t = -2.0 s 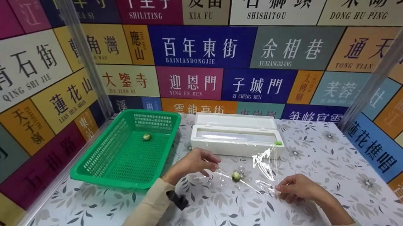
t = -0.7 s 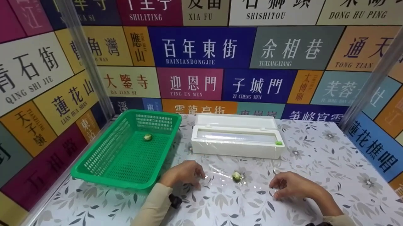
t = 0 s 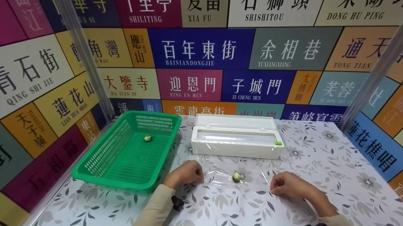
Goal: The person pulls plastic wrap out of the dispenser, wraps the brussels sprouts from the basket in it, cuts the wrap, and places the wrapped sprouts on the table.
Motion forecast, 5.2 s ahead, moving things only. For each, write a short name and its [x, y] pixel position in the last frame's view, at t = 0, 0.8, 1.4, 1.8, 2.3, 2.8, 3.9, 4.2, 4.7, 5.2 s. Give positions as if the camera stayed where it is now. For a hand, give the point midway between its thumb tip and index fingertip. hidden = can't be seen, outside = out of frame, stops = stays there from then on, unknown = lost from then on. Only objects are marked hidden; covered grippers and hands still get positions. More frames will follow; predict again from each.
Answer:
brussels sprout: [237, 178] [237, 175] [236, 174] [236, 174] [236, 174] [236, 174] [235, 171] [235, 171] stops
sheet of clear plastic wrap: [237, 175] [238, 172] [238, 171] [238, 171] [237, 172] [236, 170] [237, 167] [236, 167] stops
left hand: [206, 177] [208, 172] [207, 167] [207, 167] [224, 166] [234, 167] [238, 169] [238, 168] [236, 165] [235, 163]
right hand: [275, 188] [277, 179] [275, 173] [274, 174] [261, 170] [244, 167] [243, 169] [243, 168] stops

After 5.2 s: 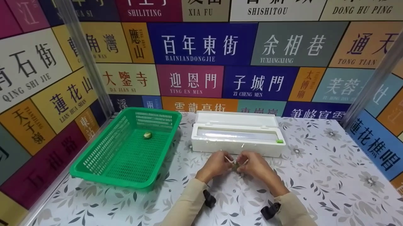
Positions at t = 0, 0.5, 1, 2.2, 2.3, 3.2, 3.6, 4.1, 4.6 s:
brussels sprout: [235, 166] [234, 163] [234, 162] [235, 158] stops
sheet of clear plastic wrap: [235, 163] [233, 160] [233, 160] [236, 157] [236, 157] [237, 157] [240, 157] [242, 159] [259, 162]
left hand: [235, 161] [233, 159] [236, 160] [234, 155] [235, 155] [235, 153] [232, 154] [221, 149] [238, 143]
right hand: [242, 164] [240, 160] [240, 160] [241, 154] [242, 153] [243, 156] [252, 159] [259, 155] [273, 137]

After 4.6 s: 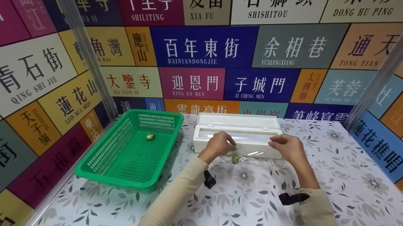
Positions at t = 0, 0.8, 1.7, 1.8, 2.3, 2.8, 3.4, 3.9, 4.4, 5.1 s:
left hand: [239, 144] [268, 132] [283, 134] [282, 134] [283, 137] [283, 139] [281, 139] [280, 138] [275, 138] [276, 139]
right hand: [274, 139] [282, 139] stops

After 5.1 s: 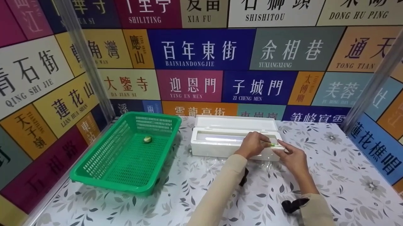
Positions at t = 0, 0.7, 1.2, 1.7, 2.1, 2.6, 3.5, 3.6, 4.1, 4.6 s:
green slide cutter: [272, 145] [262, 144] [260, 144] [260, 143] [258, 144] [249, 143] [220, 141] [212, 140] [204, 140] [203, 139]
left hand: [273, 141] [265, 140] [264, 142] [262, 143] [260, 143] [249, 142] [221, 141] [215, 140] [207, 138] [207, 130]

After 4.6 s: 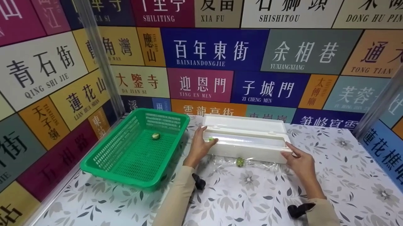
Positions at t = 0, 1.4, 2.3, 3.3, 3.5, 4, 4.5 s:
green slide cutter: [211, 139] [201, 138] stops
left hand: [216, 129] [208, 131] [203, 141] [213, 145] [214, 145] [213, 146] [212, 148]
right hand: [288, 143] [288, 143] [295, 150] [283, 151] stops

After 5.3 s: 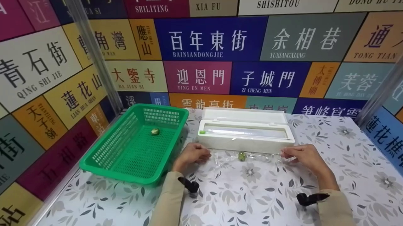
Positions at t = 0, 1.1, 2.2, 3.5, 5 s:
left hand: [213, 149] [212, 145] [213, 142] [211, 155] [234, 147]
right hand: [287, 147] [286, 148] [285, 146] [284, 160] [267, 144]

